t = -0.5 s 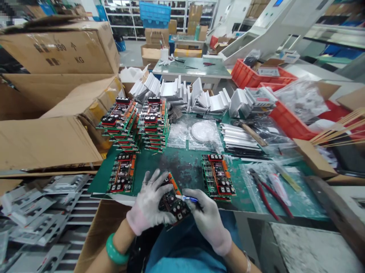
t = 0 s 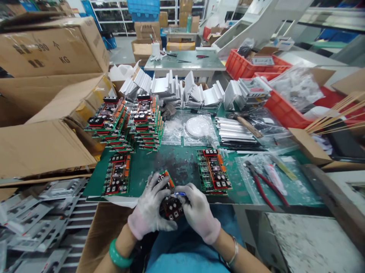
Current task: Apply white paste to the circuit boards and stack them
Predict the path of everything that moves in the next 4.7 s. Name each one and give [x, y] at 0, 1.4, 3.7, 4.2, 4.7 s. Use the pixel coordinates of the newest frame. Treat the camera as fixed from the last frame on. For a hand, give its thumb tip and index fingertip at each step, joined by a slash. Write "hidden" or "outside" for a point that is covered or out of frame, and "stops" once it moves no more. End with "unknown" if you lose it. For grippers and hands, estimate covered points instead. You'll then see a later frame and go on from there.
blue and white paste tube: [182, 196] [194, 213] hidden hidden [259, 216]
left hand: [178, 230]/[170, 193] [171, 220]/[168, 214] unknown
right hand: [186, 199]/[174, 192] [194, 212]/[187, 209] unknown

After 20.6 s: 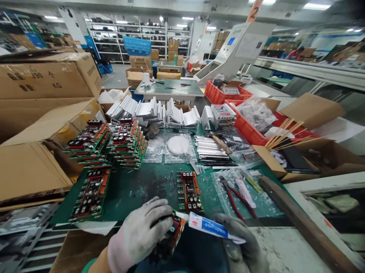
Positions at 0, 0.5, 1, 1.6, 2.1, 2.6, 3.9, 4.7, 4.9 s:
blue and white paste tube: [212, 227] [202, 232] [207, 231] [185, 214] [167, 215] [161, 212] [161, 213] [175, 218] [173, 218]
red and green circuit board: [170, 234] [167, 235] [166, 235] [155, 218] [153, 219] [152, 218] [155, 220] [157, 216] [157, 216]
left hand: [165, 225]/[173, 223] [162, 227]/[169, 226] [163, 227]/[170, 227] [149, 199]/[151, 196] [144, 202]/[145, 199] [144, 201]/[145, 199] [158, 232]/[155, 203] [163, 256]/[160, 213] [162, 254]/[160, 213]
right hand: [230, 239]/[223, 226] [220, 250]/[212, 235] [224, 249]/[217, 234] [194, 219]/[193, 212] [178, 228]/[172, 222] [172, 228]/[163, 224] [171, 222]/[165, 217] [187, 223]/[183, 218] [183, 221]/[179, 216]

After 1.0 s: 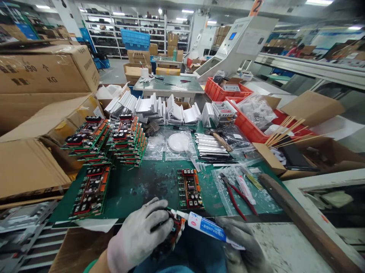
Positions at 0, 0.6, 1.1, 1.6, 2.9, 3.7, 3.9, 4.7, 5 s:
blue and white paste tube: [210, 228] [187, 211] [169, 212] [164, 210] [163, 210] [177, 215] [175, 215] [198, 226] [193, 226]
red and green circuit board: [169, 232] [157, 215] [155, 216] [154, 215] [157, 217] [159, 214] stops
left hand: [166, 225]/[173, 224] [151, 197]/[152, 194] [145, 199]/[146, 196] [145, 198]/[146, 197] [159, 229]/[157, 200] [165, 252]/[161, 210] [164, 251]/[161, 210] [165, 240]/[157, 221] [162, 234]/[159, 231]
right hand: [228, 246]/[220, 231] [196, 216]/[195, 209] [181, 225]/[175, 219] [174, 225]/[166, 221] [173, 219]/[167, 214] [189, 220]/[185, 215] [185, 218]/[181, 213] [207, 227]/[206, 222] [205, 229]/[202, 223]

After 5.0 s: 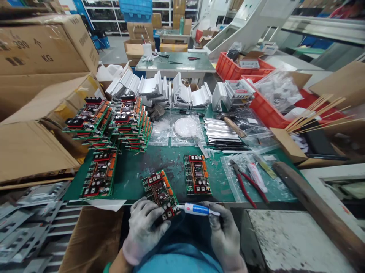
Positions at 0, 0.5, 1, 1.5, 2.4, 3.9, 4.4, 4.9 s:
blue and white paste tube: [199, 209] [207, 211] [219, 207] [233, 198] [215, 220] [180, 198] [186, 195] [180, 197]
red and green circuit board: [162, 196] [159, 189] [158, 147] stops
red and green circuit board: [197, 175] [197, 175] [197, 175] [194, 179] [176, 224] [168, 201] [169, 201] [171, 202]
left hand: [167, 216]/[164, 213] [157, 210]/[155, 204] [162, 158]/[162, 150] [188, 163]/[191, 160] [171, 213]/[178, 214] [160, 184]/[159, 179] [162, 190]/[161, 179] [169, 211]/[169, 186]
right hand: [211, 213]/[207, 207] [219, 205]/[213, 202] [234, 205]/[225, 198] [244, 203]/[238, 193] [232, 238]/[225, 225] [190, 211]/[182, 207] [199, 201]/[193, 196] [191, 204]/[187, 199]

